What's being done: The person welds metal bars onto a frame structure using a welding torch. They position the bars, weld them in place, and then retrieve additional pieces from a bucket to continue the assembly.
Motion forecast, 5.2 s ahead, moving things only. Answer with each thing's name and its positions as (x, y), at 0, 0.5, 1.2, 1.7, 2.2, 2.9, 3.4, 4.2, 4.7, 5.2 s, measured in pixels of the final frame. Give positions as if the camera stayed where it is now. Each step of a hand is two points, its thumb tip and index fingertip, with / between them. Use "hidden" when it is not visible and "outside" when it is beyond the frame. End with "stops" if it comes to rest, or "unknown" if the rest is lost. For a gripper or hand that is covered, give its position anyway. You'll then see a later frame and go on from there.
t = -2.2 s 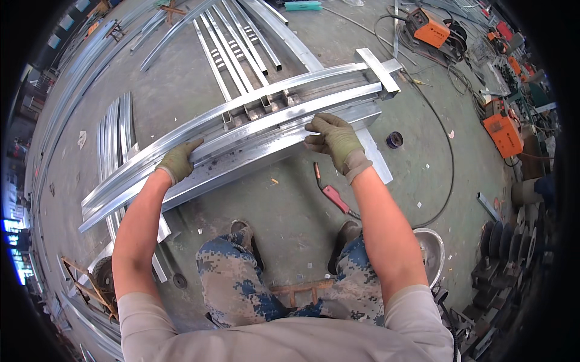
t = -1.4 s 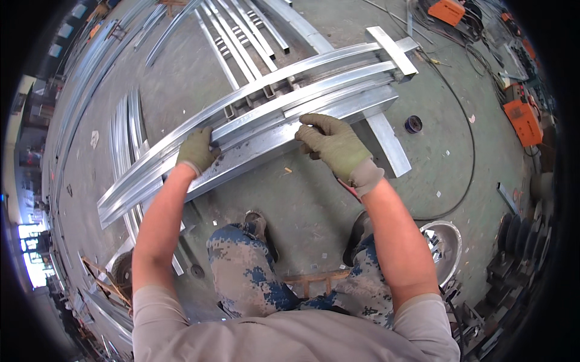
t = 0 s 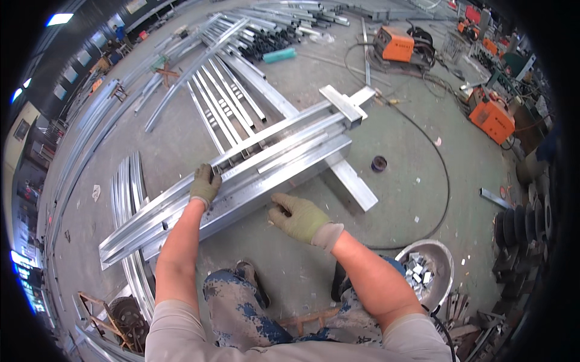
small steel spacer piece: hidden hidden hidden hidden hidden (393, 268) (411, 215) (291, 179) (276, 134) (279, 137)
small steel spacer piece: hidden hidden hidden hidden hidden (397, 264) (408, 214) (259, 192) (206, 180) (204, 174)
small steel spacer piece: hidden hidden hidden hidden hidden (389, 269) (394, 227) (278, 209) (231, 195) (228, 190)
left hand: (218, 176)/(207, 165) (250, 215)/(241, 197) (232, 216)/(229, 205) (237, 225)/(235, 216) (249, 229)/(247, 220) (250, 232)/(248, 223) (385, 226)/(380, 208) (267, 187)/(275, 184) (211, 173)/(221, 169) (210, 166)/(220, 162)
right hand: (273, 211)/(273, 204) (310, 192)/(314, 182) (414, 279)/(415, 280) (386, 275)/(395, 288) (381, 268)/(393, 275) (382, 265)/(391, 270) (398, 222)/(405, 205) (291, 181)/(296, 165) (273, 135)/(284, 126) (275, 135)/(284, 130)

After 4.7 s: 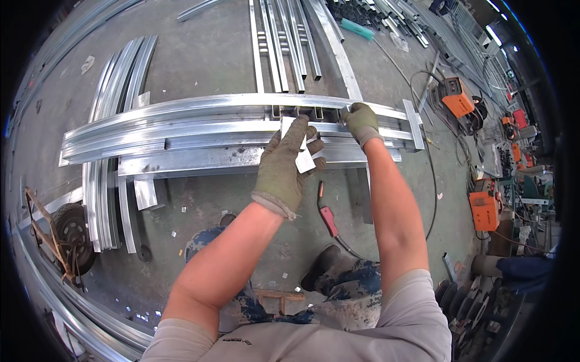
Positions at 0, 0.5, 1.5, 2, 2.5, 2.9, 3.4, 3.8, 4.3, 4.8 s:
small steel spacer piece: (289, 127) (290, 118) (312, 127) (318, 135) (338, 116) (330, 115) (337, 119) (326, 117) stops
small steel spacer piece: (304, 160) (303, 151) (318, 158) (315, 144) hidden hidden hidden (312, 140) (318, 117) (312, 111)
left hand: (300, 122)/(304, 122) (302, 113)/(307, 113) (316, 118)/(322, 123) (333, 136)/(322, 126) (310, 112)/(310, 116) (308, 109)/(309, 110) (312, 107)/(313, 108) (304, 112)/(309, 112) (277, 94)/(275, 92) (284, 94)/(282, 91)
right hand: (341, 111)/(353, 109) (340, 111)/(349, 111) (344, 115)/(357, 116) (336, 133)/(323, 134) (342, 106)/(347, 112) (330, 106)/(339, 109) (336, 121)/(338, 121) (308, 137)/(298, 142) (318, 116)/(325, 116) (309, 113)/(322, 114)

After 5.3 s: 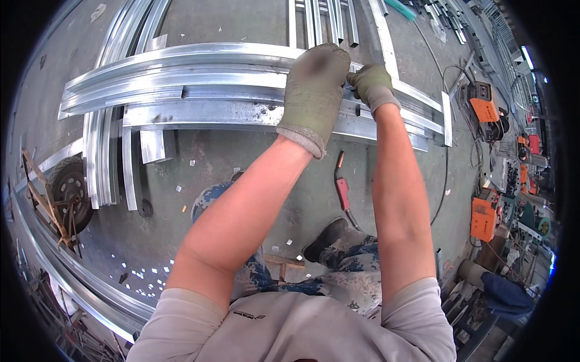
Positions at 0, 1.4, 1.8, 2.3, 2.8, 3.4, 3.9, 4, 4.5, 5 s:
small steel spacer piece: (352, 74) (338, 82) (337, 76) hidden hidden (340, 79) stops
small steel spacer piece: hidden hidden hidden hidden (356, 270) (376, 254) (395, 238) (412, 232) (357, 140) (331, 73)
left hand: (341, 62)/(335, 51) (338, 53)/(331, 49) (354, 71)/(343, 63) (336, 78)/(337, 68) (330, 102)/(328, 92) (334, 120)/(321, 105) (359, 151)/(353, 138) (375, 171)/(371, 156) (350, 111)/(349, 112) (304, 54)/(296, 48)
right hand: (345, 73)/(357, 80) (327, 92)/(340, 79) (323, 95)/(333, 73) (411, 179)/(409, 172) (346, 265)/(351, 264) (353, 256)/(356, 256) (398, 235)/(396, 232) (416, 225)/(414, 219) (363, 129)/(357, 115) (331, 68)/(338, 66)

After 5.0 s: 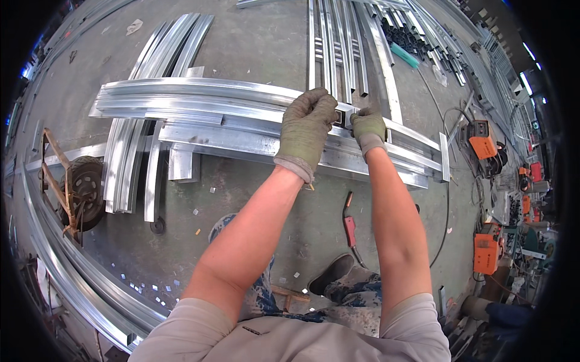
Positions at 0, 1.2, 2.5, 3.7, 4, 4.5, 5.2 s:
red-handled welding torch: (350, 230) (352, 229) (335, 227) (395, 167) (404, 162) (392, 165) (398, 166)
left hand: (333, 98)/(327, 92) (341, 103)/(333, 96) (348, 119)/(334, 104) (348, 136)/(344, 106) (347, 136)/(343, 103) (345, 138)/(341, 102) (343, 135)/(339, 100)
right hand: (351, 115)/(356, 114) (347, 230)/(354, 226) (332, 240)/(334, 238) (379, 182)/(376, 172) (387, 181)/(386, 170) (379, 184)/(376, 175) (379, 184)/(374, 180)

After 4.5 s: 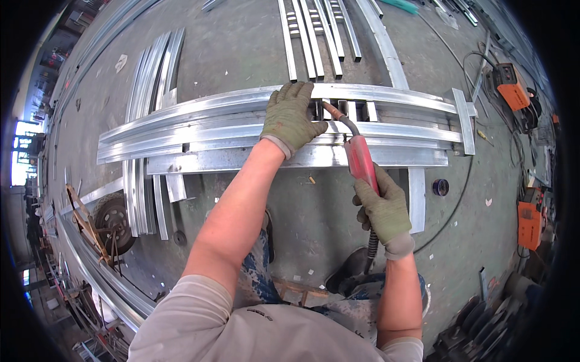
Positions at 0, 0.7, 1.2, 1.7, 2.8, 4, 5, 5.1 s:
red-handled welding torch: (361, 163) (369, 163) (365, 165) (368, 164) (359, 163) (365, 162) (402, 172) (399, 170)
left hand: (322, 126)/(306, 84) (317, 123)/(302, 84) (319, 113)/(301, 81) (328, 104)/(314, 83) (299, 97)/(297, 85) (306, 99)/(297, 82) (349, 102)/(325, 75) (360, 104)/(336, 78)
right hand: (359, 183)/(361, 167) (359, 182)/(358, 174) (358, 184)/(360, 171) (362, 187)/(366, 170) (351, 185)/(355, 167) (359, 179)/(363, 165) (395, 182)/(396, 161) (396, 183)/(398, 160)

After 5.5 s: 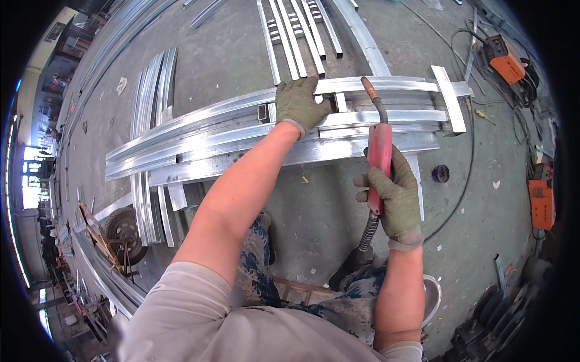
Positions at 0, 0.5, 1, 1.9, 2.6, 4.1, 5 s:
red-handled welding torch: (380, 157) (366, 154) (368, 155) (374, 152) (372, 150) (376, 150) (357, 151)
left hand: (330, 104)/(313, 79) (328, 101)/(313, 79) (346, 101)/(323, 78) (345, 102)/(325, 78) (345, 102)/(325, 77) (347, 103)/(326, 74) (330, 101)/(309, 78)
right hand: (373, 166)/(378, 146) (361, 154)/(360, 148) (364, 155)/(363, 148) (370, 154)/(368, 146) (369, 152)/(367, 144) (375, 151)/(372, 143) (353, 153)/(352, 146)

